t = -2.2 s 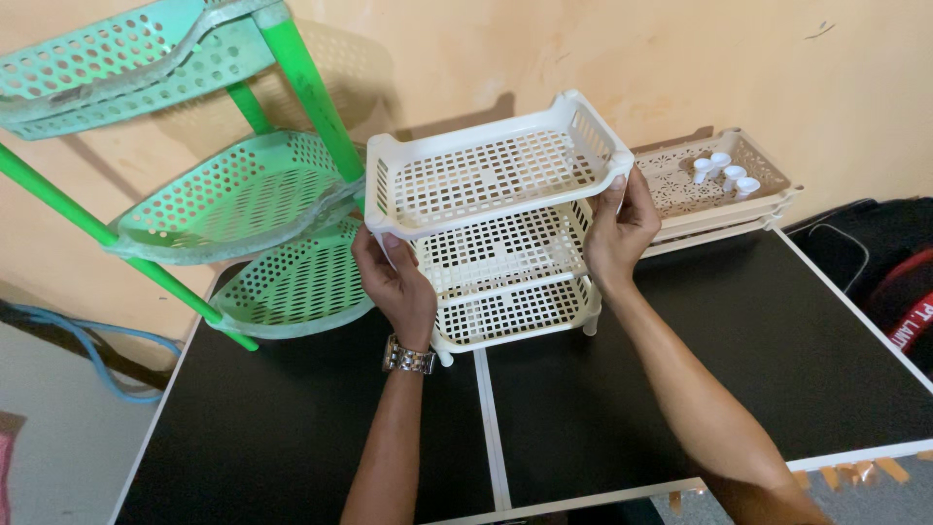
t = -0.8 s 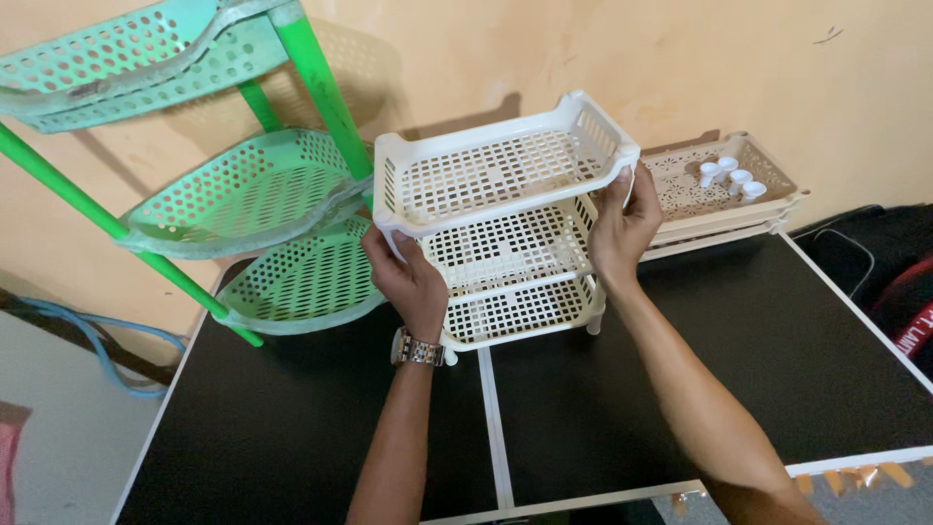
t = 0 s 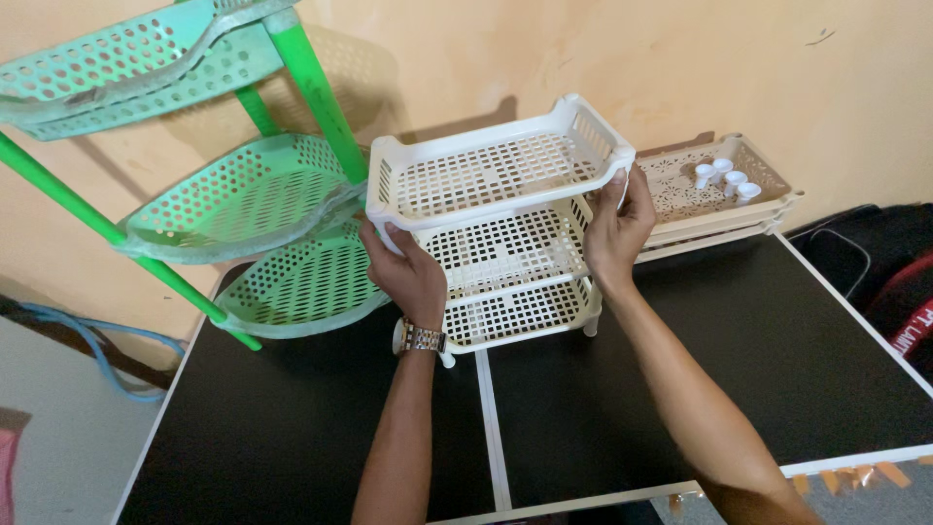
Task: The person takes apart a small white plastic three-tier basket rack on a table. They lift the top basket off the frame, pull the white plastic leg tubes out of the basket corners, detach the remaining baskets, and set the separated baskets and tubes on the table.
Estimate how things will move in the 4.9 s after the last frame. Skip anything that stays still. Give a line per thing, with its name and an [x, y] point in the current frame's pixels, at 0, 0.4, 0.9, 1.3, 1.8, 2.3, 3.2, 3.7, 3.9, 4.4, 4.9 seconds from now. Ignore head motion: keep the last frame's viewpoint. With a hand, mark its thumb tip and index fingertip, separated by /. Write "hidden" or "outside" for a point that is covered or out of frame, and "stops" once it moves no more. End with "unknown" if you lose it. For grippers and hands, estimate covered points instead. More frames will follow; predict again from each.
white perforated basket with capped corners: [497, 171] [496, 172] [497, 171] [504, 192] [502, 211] [501, 219] [518, 243] stops
white plastic tiered basket rack: [504, 276] [503, 277] [505, 274] [511, 295] [510, 309] [509, 311] [516, 331] stops
white plastic leg tube: [617, 209] [615, 211] [612, 216] [631, 240] [629, 253] [636, 266] [652, 291] stops
white plastic leg tube: [398, 254] [399, 255] [397, 258] [394, 285] [392, 313] [391, 321] [388, 345] stops
left hand: [394, 221]/[384, 206] [393, 218]/[380, 207] [398, 231]/[383, 216] [403, 259]/[379, 238] [373, 303]/[373, 270] [379, 210]/[381, 194] [395, 253]/[399, 239] stops
right hand: [616, 175]/[608, 156] [614, 176]/[608, 158] [619, 182]/[613, 169] [633, 214]/[633, 190] [727, 219]/[679, 205] [590, 141]/[574, 139] [580, 138]/[564, 139] [583, 146]/[566, 148] [583, 149]/[566, 151] [587, 154]/[570, 156] [592, 161]/[574, 165]

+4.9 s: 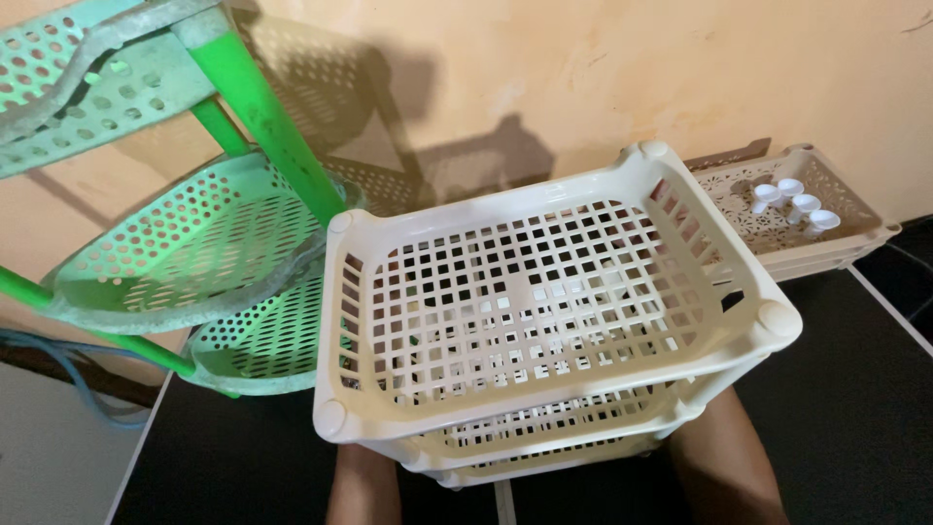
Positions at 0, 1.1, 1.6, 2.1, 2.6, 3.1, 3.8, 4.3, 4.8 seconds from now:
white perforated basket with capped corners: [542, 303] [541, 277] [515, 304] outside outside outside outside outside [821, 481]
white plastic tiered basket rack: [544, 420] [535, 390] stops
white plastic leg tube: [726, 379] [703, 350] stops
white plastic leg tube: [380, 448] [387, 426] stops
left hand: [383, 313]/[389, 290] [325, 334]/[409, 315] [255, 370]/[326, 313] outside outside outside outside outside outside/[709, 493]
right hand: [646, 202]/[618, 202] [755, 301]/[695, 281] [895, 347]/[756, 231] outside/[691, 482] outside outside outside/[700, 498] [767, 524]/[750, 487] [926, 426]/[916, 406]

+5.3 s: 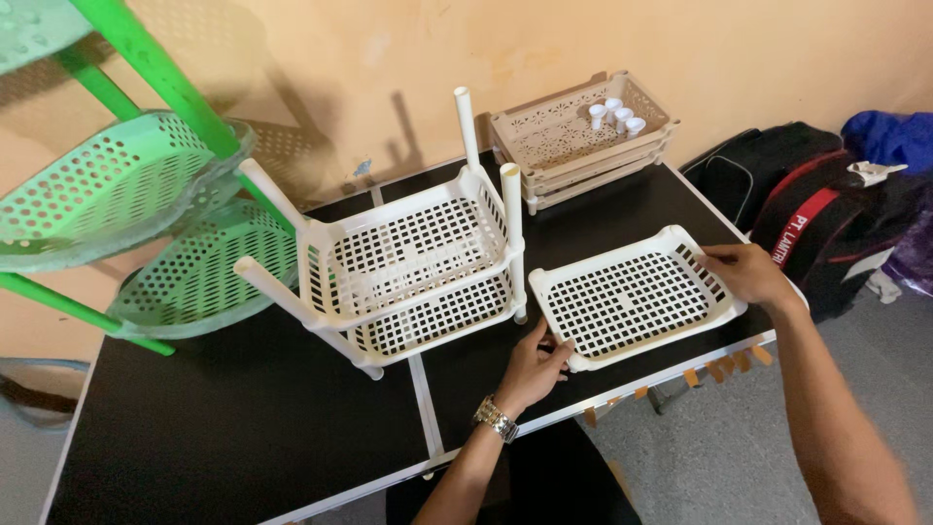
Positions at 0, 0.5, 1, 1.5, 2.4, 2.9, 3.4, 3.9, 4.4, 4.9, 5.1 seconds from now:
white plastic tiered basket rack: [413, 267] [413, 267] [397, 280] [375, 319] stops
white plastic leg tube: [513, 206] [513, 206] [503, 229] [485, 256] stops
left hand: [572, 344]/[560, 316] [513, 293]/[491, 257] [489, 294]/[484, 282] [483, 322]/[472, 306] stops
right hand: [701, 260]/[701, 254] [590, 219]/[583, 177] [495, 192]/[481, 182] [478, 227]/[460, 240] [502, 177]/[500, 246] [483, 230]/[465, 246] [448, 241]/[485, 264] [455, 251]/[495, 261] [460, 256]/[474, 254] [446, 235]/[475, 260] [445, 235]/[480, 264]

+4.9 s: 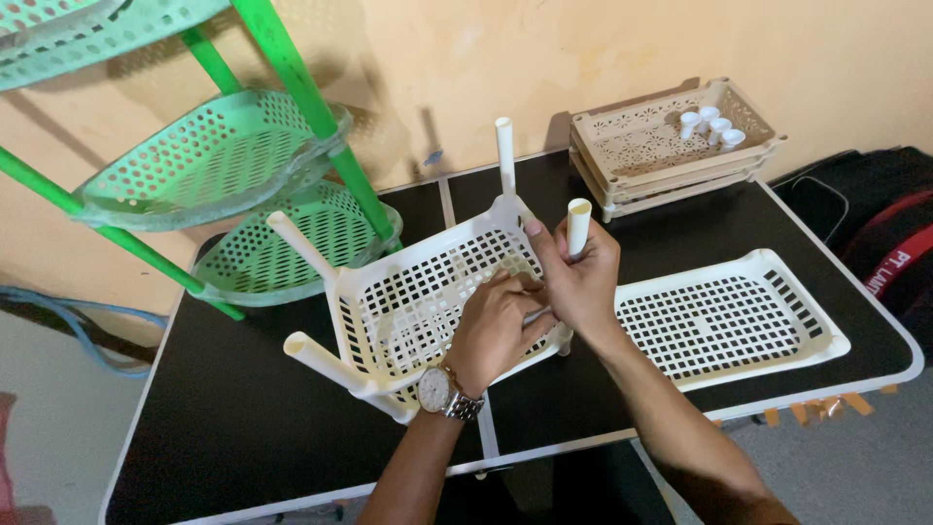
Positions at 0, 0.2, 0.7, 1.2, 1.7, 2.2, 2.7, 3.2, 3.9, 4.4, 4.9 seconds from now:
white plastic leg tube: [576, 244] [576, 244] [578, 241] [580, 242] [578, 238] [658, 294] [651, 335] [636, 343] stops
left hand: [553, 318]/[549, 307] [560, 318]/[552, 303] [561, 317]/[553, 300] [565, 316]/[554, 303] [562, 317]/[554, 303] [564, 315]/[554, 300] [574, 319]/[541, 264] [577, 350]/[507, 252] [563, 369]/[501, 258] stops
right hand: [533, 224]/[559, 253] [531, 225]/[562, 258] [555, 245]/[575, 252] [561, 256]/[581, 244] [576, 243]/[569, 232] [640, 290]/[665, 301] [634, 331]/[663, 340] [539, 121]/[505, 140] [512, 89]/[514, 154] [487, 173]/[516, 168] [501, 173]/[510, 174]

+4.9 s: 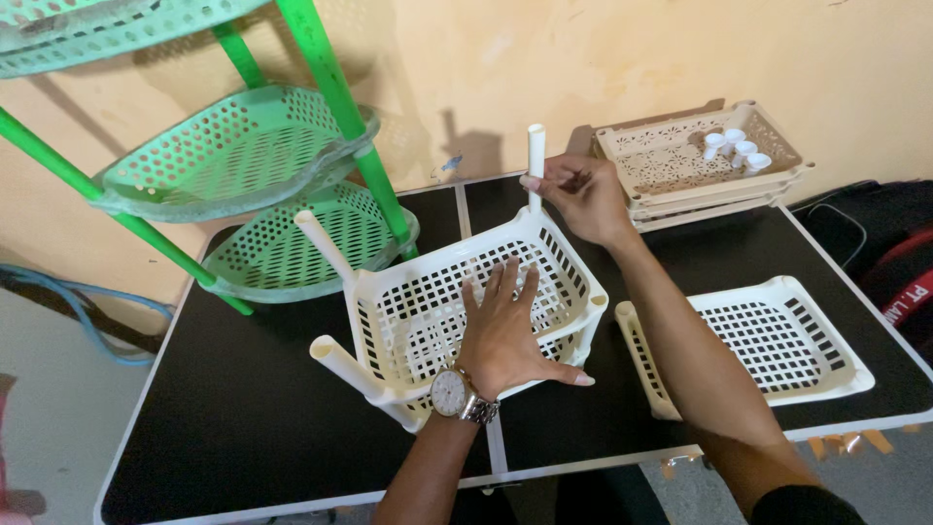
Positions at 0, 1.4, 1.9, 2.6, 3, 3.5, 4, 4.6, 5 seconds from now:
white plastic tiered basket rack: [474, 314] [475, 314] [477, 314] [468, 315] [466, 314] [469, 315] [488, 303] stops
white plastic leg tube: [535, 166] [535, 162] [539, 164] [623, 202] [689, 352] [675, 356] [657, 358] stops
white plastic leg tube: [348, 369] [348, 369] [348, 369] [348, 369] [348, 369] [348, 369] [360, 375] [364, 356] [351, 359]
left hand: [583, 390]/[525, 270] [580, 392]/[526, 270] [580, 390]/[527, 271] [578, 380]/[529, 270] [576, 387]/[546, 257] [438, 442]/[407, 397] [420, 387]/[343, 339] [428, 378]/[390, 353] [423, 374]/[393, 352]
right hand: [530, 184]/[538, 185] [502, 171]/[515, 151] [525, 175]/[535, 168] [613, 204]/[618, 203] [672, 353]/[694, 333] [680, 335]/[687, 332] [352, 369]/[345, 328] [330, 301]/[356, 359] [298, 321]/[320, 375]

